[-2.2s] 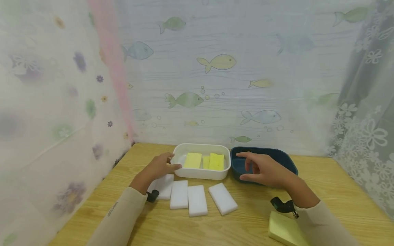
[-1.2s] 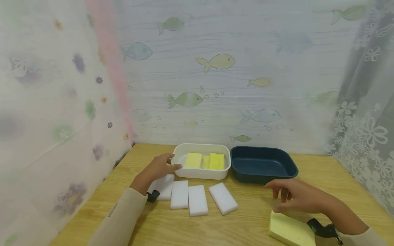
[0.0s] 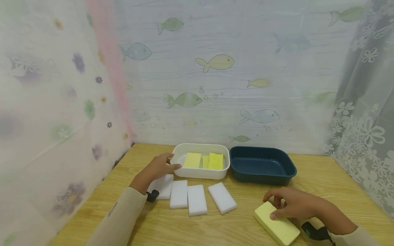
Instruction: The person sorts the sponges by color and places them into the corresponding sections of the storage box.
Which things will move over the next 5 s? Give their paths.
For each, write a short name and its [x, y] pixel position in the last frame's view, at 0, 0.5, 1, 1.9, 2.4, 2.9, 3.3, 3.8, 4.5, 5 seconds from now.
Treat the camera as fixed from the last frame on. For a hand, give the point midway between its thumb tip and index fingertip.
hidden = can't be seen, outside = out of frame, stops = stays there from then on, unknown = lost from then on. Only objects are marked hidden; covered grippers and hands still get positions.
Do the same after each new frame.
yellow sponge: [277, 223] [267, 215] [258, 207] [256, 206] [254, 206] [252, 205] [250, 195] [241, 180] [232, 166] [225, 158]
right hand: [266, 207] [260, 200] [256, 194] [260, 203] [257, 204] [256, 202] [254, 193] [244, 178] [234, 165] [226, 158]

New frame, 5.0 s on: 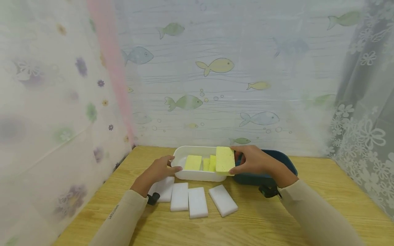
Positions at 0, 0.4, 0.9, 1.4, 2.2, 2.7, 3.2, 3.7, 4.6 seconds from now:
yellow sponge: [225, 160] [220, 157] [217, 154] [214, 151] [205, 154] [198, 155] [194, 158] [194, 161] [196, 161]
right hand: [227, 160] [222, 156] [220, 153] [217, 151] [206, 155] [201, 156] [197, 163] [197, 161] [224, 161]

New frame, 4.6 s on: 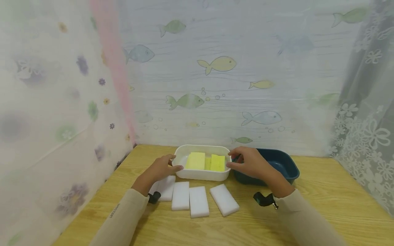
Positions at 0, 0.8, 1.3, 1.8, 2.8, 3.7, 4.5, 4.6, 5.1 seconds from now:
left hand: [177, 162] [177, 163] [178, 163] [178, 162] [206, 172] [221, 199] [220, 201] stops
right hand: [225, 161] [277, 157] [280, 162] [279, 163] stops

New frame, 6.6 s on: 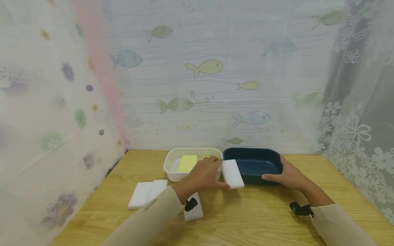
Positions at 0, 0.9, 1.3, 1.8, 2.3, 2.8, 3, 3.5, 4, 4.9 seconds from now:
white sponge: [233, 174] [235, 158] [239, 158] [236, 164] [237, 167] stops
left hand: [225, 173] [228, 158] [232, 158] [233, 161] [232, 161] [224, 160] [221, 161] [209, 168] [198, 177] [189, 199]

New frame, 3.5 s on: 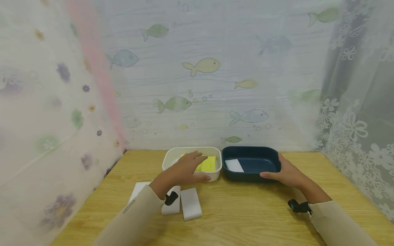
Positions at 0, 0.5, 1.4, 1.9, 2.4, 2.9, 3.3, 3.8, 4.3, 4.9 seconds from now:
white sponge: [191, 204] [191, 204] [191, 203] [194, 203] [196, 202] [197, 202] [199, 202] [200, 202] [202, 203] [212, 196]
left hand: [207, 167] [196, 176] [187, 198] [190, 200] [191, 198] [189, 202] [192, 200] [192, 202] [194, 202] [204, 194]

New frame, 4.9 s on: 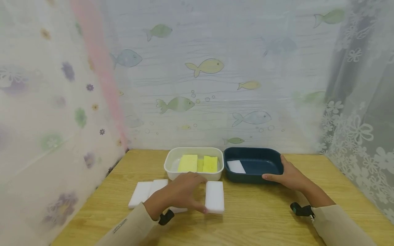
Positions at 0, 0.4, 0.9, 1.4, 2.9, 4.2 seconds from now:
white sponge: [214, 197] [222, 186] [229, 174] [235, 164] [246, 158] [251, 166]
left hand: [206, 195] [212, 186] [220, 174] [226, 165] [238, 161] [244, 164]

